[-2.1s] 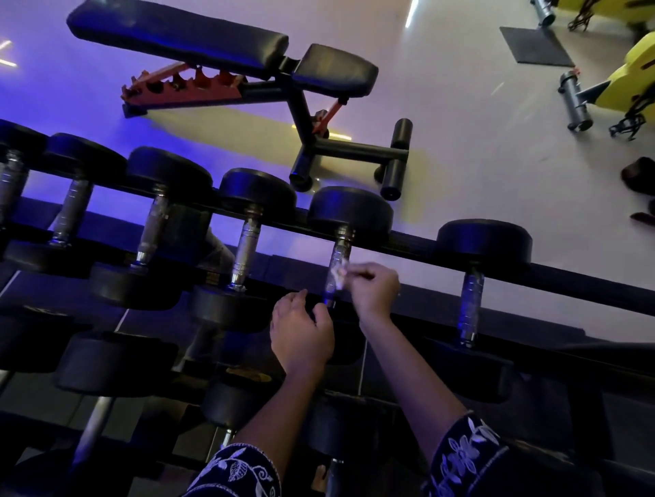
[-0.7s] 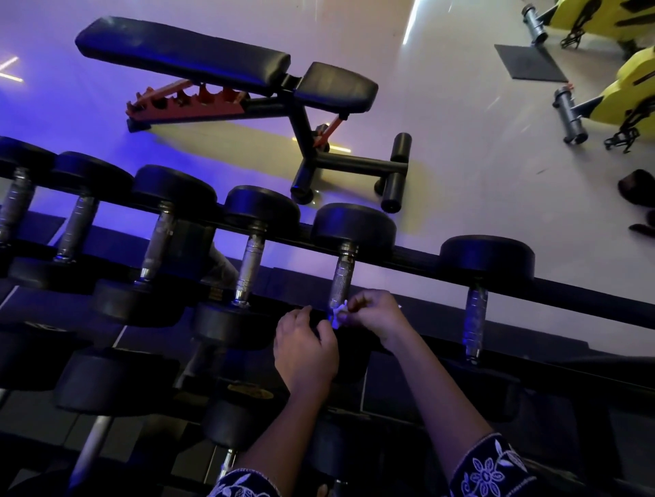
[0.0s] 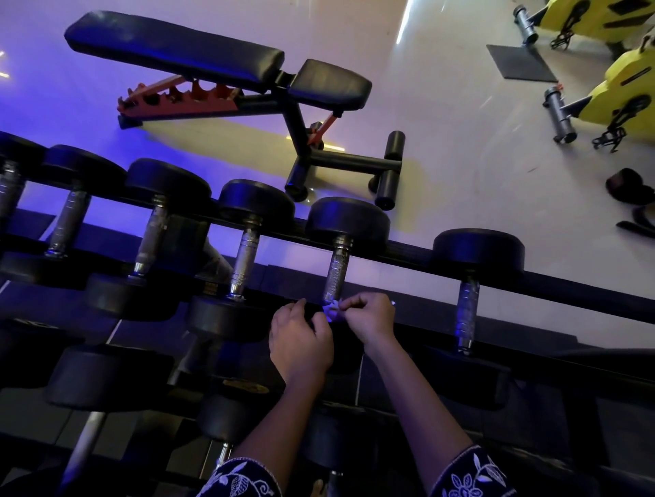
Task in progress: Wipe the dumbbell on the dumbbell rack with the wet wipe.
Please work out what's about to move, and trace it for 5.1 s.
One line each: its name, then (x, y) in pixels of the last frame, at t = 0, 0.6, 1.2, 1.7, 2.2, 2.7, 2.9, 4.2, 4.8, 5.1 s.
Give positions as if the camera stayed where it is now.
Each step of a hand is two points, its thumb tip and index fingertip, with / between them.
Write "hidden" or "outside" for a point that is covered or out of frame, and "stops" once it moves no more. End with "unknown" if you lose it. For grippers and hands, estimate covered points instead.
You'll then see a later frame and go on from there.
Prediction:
white wet wipe: (332, 309) (320, 293) (312, 302) (335, 268) (328, 296) (341, 297) (341, 299) (476, 322) (475, 316) (474, 293)
left hand: (314, 314)/(302, 300) (316, 312)/(306, 300) (313, 316)/(291, 290) (311, 317)/(299, 295) (311, 317)/(301, 296) (310, 313)/(300, 296) (308, 312)/(299, 295) (453, 340)/(427, 330) (456, 335)/(429, 333) (460, 336)/(430, 331)
right hand: (342, 312)/(337, 306) (321, 296)/(319, 293) (318, 305)/(313, 305) (341, 270)/(335, 263) (332, 298)/(332, 296) (341, 294)/(341, 294) (342, 302)/(345, 292) (475, 322)/(474, 309) (478, 318)/(476, 314) (478, 297)/(477, 292)

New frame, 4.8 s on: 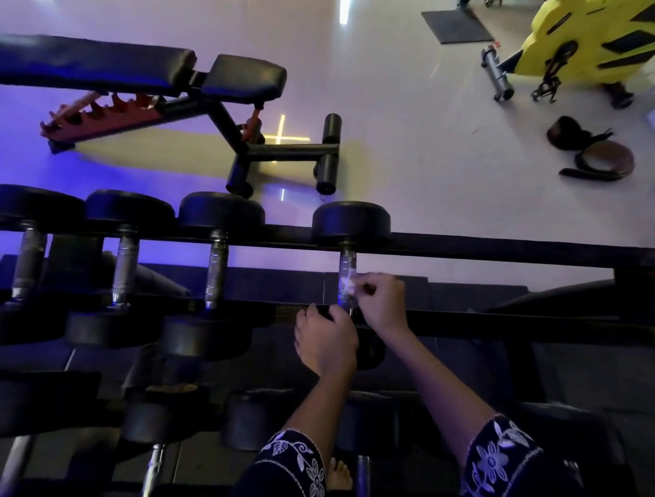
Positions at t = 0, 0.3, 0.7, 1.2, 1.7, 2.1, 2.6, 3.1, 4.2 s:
white wet wipe: (349, 285) (349, 263) (348, 282) (348, 284) (348, 277) (350, 298) (349, 295) (349, 291) (356, 268)
right hand: (352, 286)/(350, 283) (353, 267)/(351, 262) (350, 279)/(348, 276) (347, 283)/(348, 278) (348, 274)/(350, 272) (349, 298)/(349, 294) (346, 295)/(350, 291) (347, 289)/(352, 285) (352, 266)/(356, 265)

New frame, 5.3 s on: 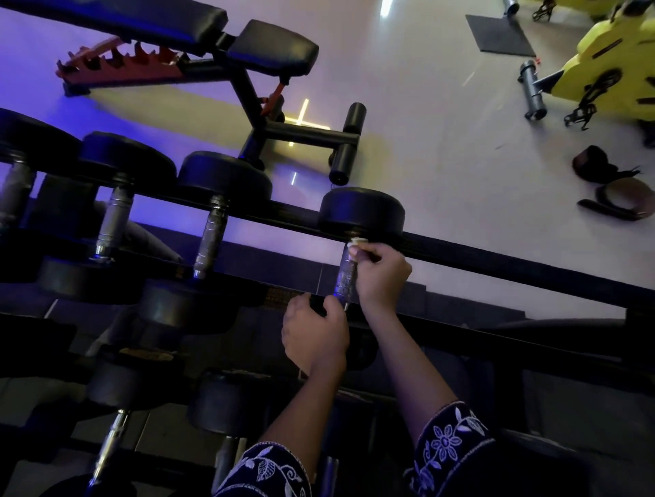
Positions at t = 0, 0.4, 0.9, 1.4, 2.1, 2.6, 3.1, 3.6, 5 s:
white wet wipe: (356, 247) (350, 243) (357, 284) (347, 306) (345, 265) (330, 264) (335, 271) (352, 281) (334, 254)
left hand: (325, 299)/(317, 296) (316, 302)/(311, 293) (317, 301)/(315, 295) (314, 300)/(313, 293) (312, 301)/(303, 287) (311, 301)/(306, 288) (318, 298)/(310, 291) (317, 297)/(320, 300) (309, 296)/(288, 282)
right hand: (354, 247)/(357, 244) (353, 241)/(356, 238) (354, 287)/(356, 282) (346, 308)/(346, 301) (350, 268)/(350, 265) (331, 263)/(331, 264) (331, 275)/(334, 268) (352, 284)/(355, 280) (332, 253)/(341, 248)

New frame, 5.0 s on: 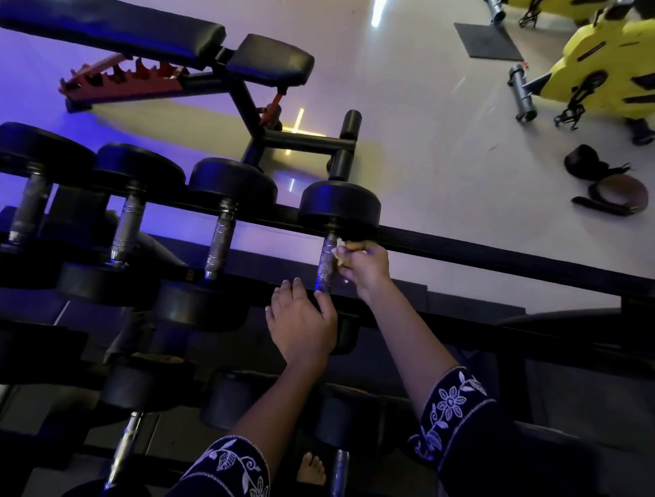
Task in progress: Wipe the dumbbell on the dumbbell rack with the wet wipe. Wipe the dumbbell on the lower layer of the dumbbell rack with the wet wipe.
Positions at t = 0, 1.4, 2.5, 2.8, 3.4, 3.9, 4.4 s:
white wet wipe: (339, 252) (338, 297) hidden hidden hidden outside outside
left hand: (317, 292)/(295, 280) (268, 347)/(266, 314) unknown
right hand: (337, 251)/(346, 246) (331, 301)/(337, 282) unknown

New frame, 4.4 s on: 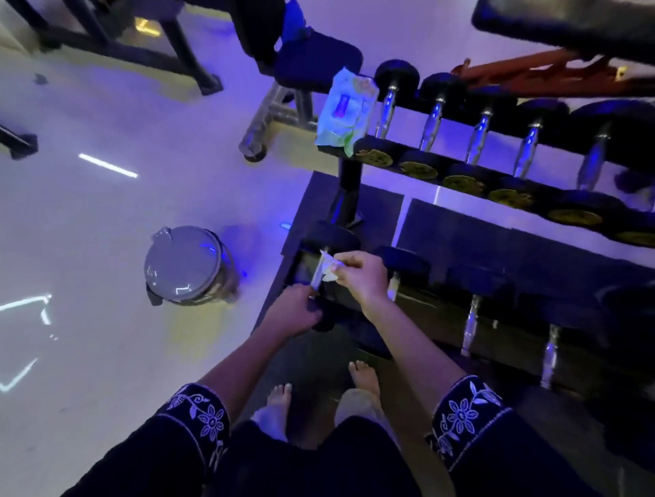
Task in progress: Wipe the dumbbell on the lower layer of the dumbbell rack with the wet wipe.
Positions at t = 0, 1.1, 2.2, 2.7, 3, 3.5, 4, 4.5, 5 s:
white wet wipe: (330, 266) (317, 279) hidden (318, 270) (321, 268) (319, 283) (321, 265) (328, 258) (328, 270)
left hand: (316, 313)/(318, 304) (309, 328)/(314, 303) (310, 325)/(315, 301) (313, 324)/(314, 304) (313, 325)/(313, 312) (318, 315)/(306, 306) (317, 316)/(314, 306) (309, 297)/(303, 299) (302, 286)/(305, 276)
right hand: (331, 270)/(331, 260) (315, 283)/(311, 281) (323, 288)/(319, 288) (323, 270)/(319, 271) (328, 271)/(324, 271) (319, 285)/(313, 286) (326, 266)/(322, 264) (334, 261)/(329, 260) (331, 276)/(323, 276)

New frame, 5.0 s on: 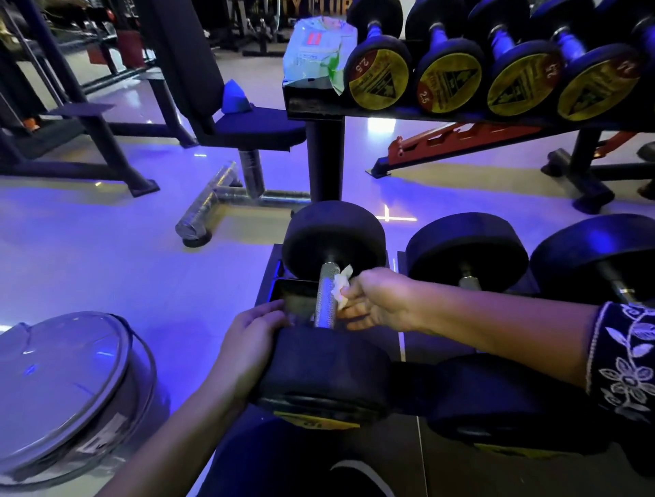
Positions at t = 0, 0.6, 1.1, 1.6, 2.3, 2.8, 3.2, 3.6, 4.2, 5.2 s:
white wet wipe: (341, 286) (339, 294) (336, 297) (326, 301) (325, 297) (329, 274) (318, 272) (317, 288) (318, 293) (320, 293)
left hand: (297, 318)/(298, 302) (283, 319)/(291, 336) (284, 319)/(291, 335) (308, 314)/(302, 322) (307, 308)/(292, 320) (304, 303)/(293, 316) (295, 308)/(280, 318) (295, 303)/(279, 316) (300, 304)/(279, 319) (287, 298)/(272, 313)
right hand: (347, 299)/(333, 299) (350, 296)/(337, 294) (345, 309)/(339, 305) (335, 313)/(333, 312) (333, 313)/(336, 311) (332, 280)/(344, 284) (332, 271)/(332, 274) (322, 279)/(314, 284) (330, 285)/(315, 290) (321, 291)/(316, 290)

